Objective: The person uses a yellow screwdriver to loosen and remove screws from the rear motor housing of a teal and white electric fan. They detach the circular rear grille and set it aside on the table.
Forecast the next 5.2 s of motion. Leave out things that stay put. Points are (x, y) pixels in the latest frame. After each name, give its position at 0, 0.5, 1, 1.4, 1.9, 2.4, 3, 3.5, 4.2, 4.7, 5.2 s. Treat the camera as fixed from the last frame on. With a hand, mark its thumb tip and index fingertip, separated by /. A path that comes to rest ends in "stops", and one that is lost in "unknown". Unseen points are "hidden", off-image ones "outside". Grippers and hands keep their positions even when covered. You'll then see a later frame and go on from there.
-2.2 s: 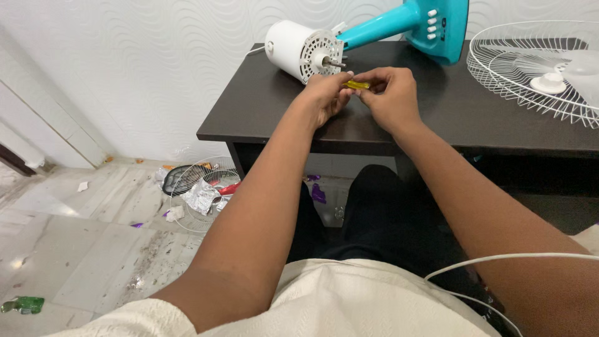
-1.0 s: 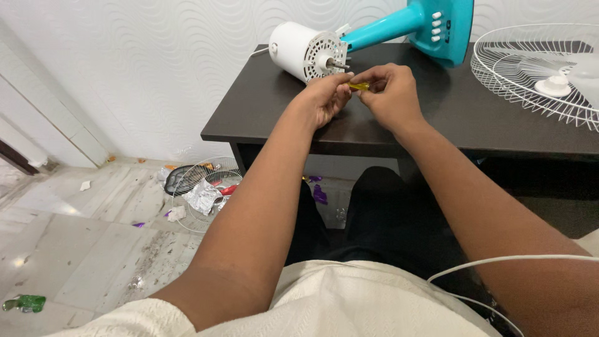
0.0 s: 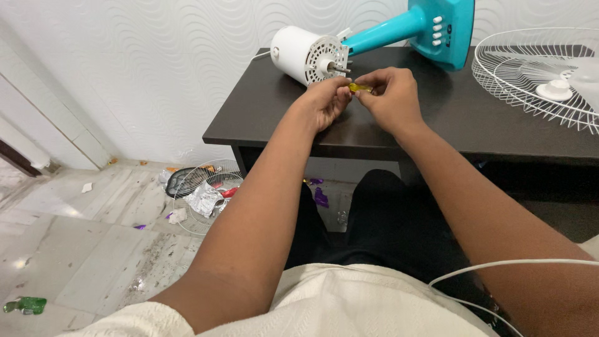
yellow screwdriver: (358, 88) (352, 91) (340, 91) (290, 70) (296, 78) (298, 78) (297, 77) (298, 79) (303, 78) (404, 91) (414, 90)
left hand: (348, 78)/(349, 87) (347, 80)/(347, 87) (334, 69)/(338, 85) (296, 66)/(291, 65) (302, 83)/(294, 72) (306, 85)/(296, 73) (308, 86)/(295, 72) (308, 86)/(295, 73) (314, 75)/(304, 68) (417, 94)/(410, 81) (425, 96)/(418, 84)
right hand: (357, 91)/(358, 82) (356, 89)/(358, 91) (358, 78)/(352, 88) (329, 83)/(336, 77) (323, 84)/(330, 84) (325, 81)/(333, 79) (323, 82)/(331, 83) (324, 81)/(333, 79) (356, 88)/(358, 79) (493, 43)/(496, 36) (507, 81)/(508, 75)

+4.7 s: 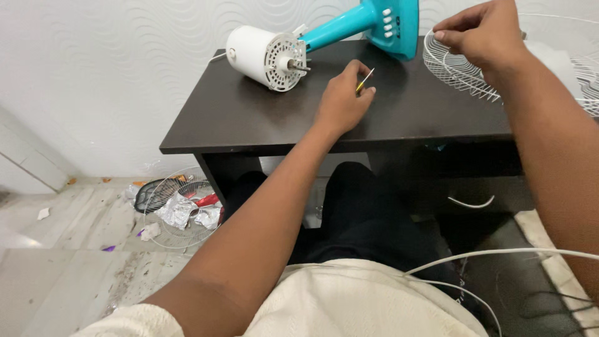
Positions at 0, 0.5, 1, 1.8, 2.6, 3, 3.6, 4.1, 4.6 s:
yellow screwdriver: (360, 86) (370, 85) (370, 85) (308, 79) (295, 77) (294, 81) (300, 79) (296, 75) (298, 72)
left hand: (372, 89)/(365, 76) (381, 90)/(373, 79) (381, 89)/(374, 77) (294, 55)/(294, 60) (272, 76)/(255, 72) stops
right hand: (437, 35)/(439, 28) (456, 70)/(455, 64) (457, 72)/(452, 72) (312, 89)/(314, 88) (302, 80)/(303, 83) (302, 83)/(303, 88) (305, 87)/(306, 72) (304, 68)/(306, 80) (307, 73)/(299, 65)

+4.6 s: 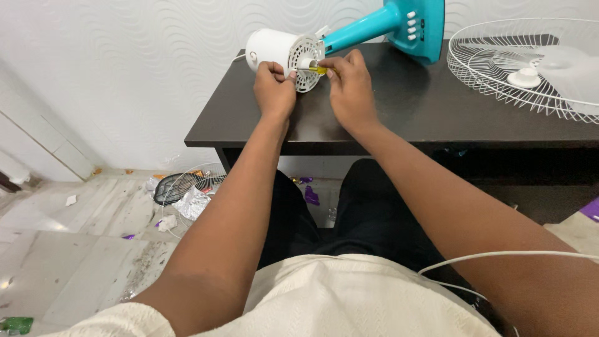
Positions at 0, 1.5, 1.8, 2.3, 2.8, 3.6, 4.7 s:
yellow screwdriver: (321, 70) (320, 75) (328, 79) (325, 78) (321, 76) (318, 80) (317, 83)
left hand: (294, 73)/(282, 72) (317, 71)/(325, 83) (315, 71)/(321, 79) (313, 68)/(320, 77) (305, 69)/(316, 79) (308, 66)/(318, 74) (308, 75)/(316, 78)
right hand: (329, 71)/(322, 64) (326, 71)/(323, 61) (323, 81)/(323, 64) (321, 77)/(329, 73) (321, 77)/(326, 72) (322, 73)/(327, 74) (321, 76)/(327, 78)

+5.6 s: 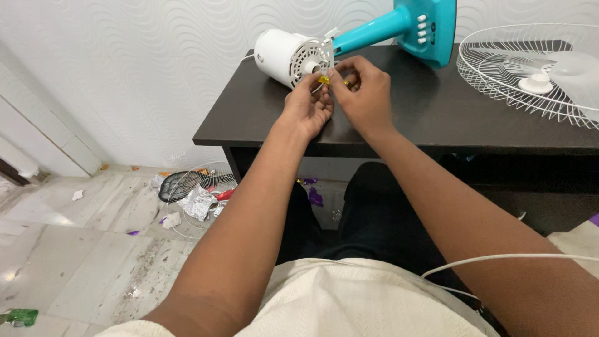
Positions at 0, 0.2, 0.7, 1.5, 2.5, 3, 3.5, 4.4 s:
right hand: (333, 74)/(339, 74) (332, 77)/(336, 74) (330, 80)/(335, 75) (332, 81)/(338, 81) (330, 80)/(336, 73) stops

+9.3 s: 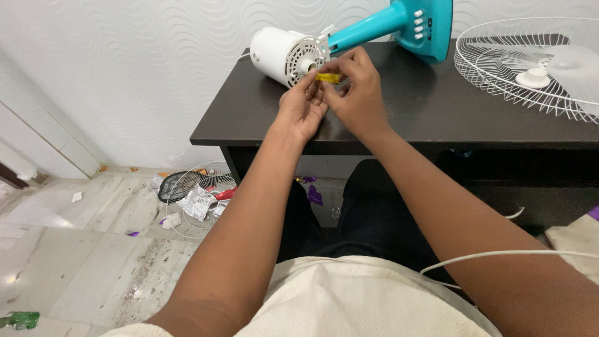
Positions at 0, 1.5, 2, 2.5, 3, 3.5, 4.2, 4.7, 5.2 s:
yellow screwdriver: (328, 78) (330, 84) (328, 82) (327, 83) (326, 82) (327, 83) (334, 60) (338, 38) (305, 68)
round white perforated motor cover: (307, 59) (307, 59) (307, 59) (307, 59) (307, 59) (307, 59) (308, 69) (305, 67) (297, 68)
left hand: (312, 71)/(318, 72) (315, 73)/(323, 76) (315, 73)/(318, 82) (315, 71)/(321, 81) (315, 72)/(319, 79) (314, 72)/(319, 77) (289, 64)/(281, 63) (288, 64)/(279, 71) (287, 65)/(278, 71)
right hand: (323, 82)/(324, 71) (325, 86)/(320, 73) (335, 88)/(336, 82) (335, 86)/(336, 81) (333, 84)/(333, 79) (335, 87)/(331, 76) (337, 39)/(334, 49) (328, 26)/(333, 45) (300, 83)/(303, 68)

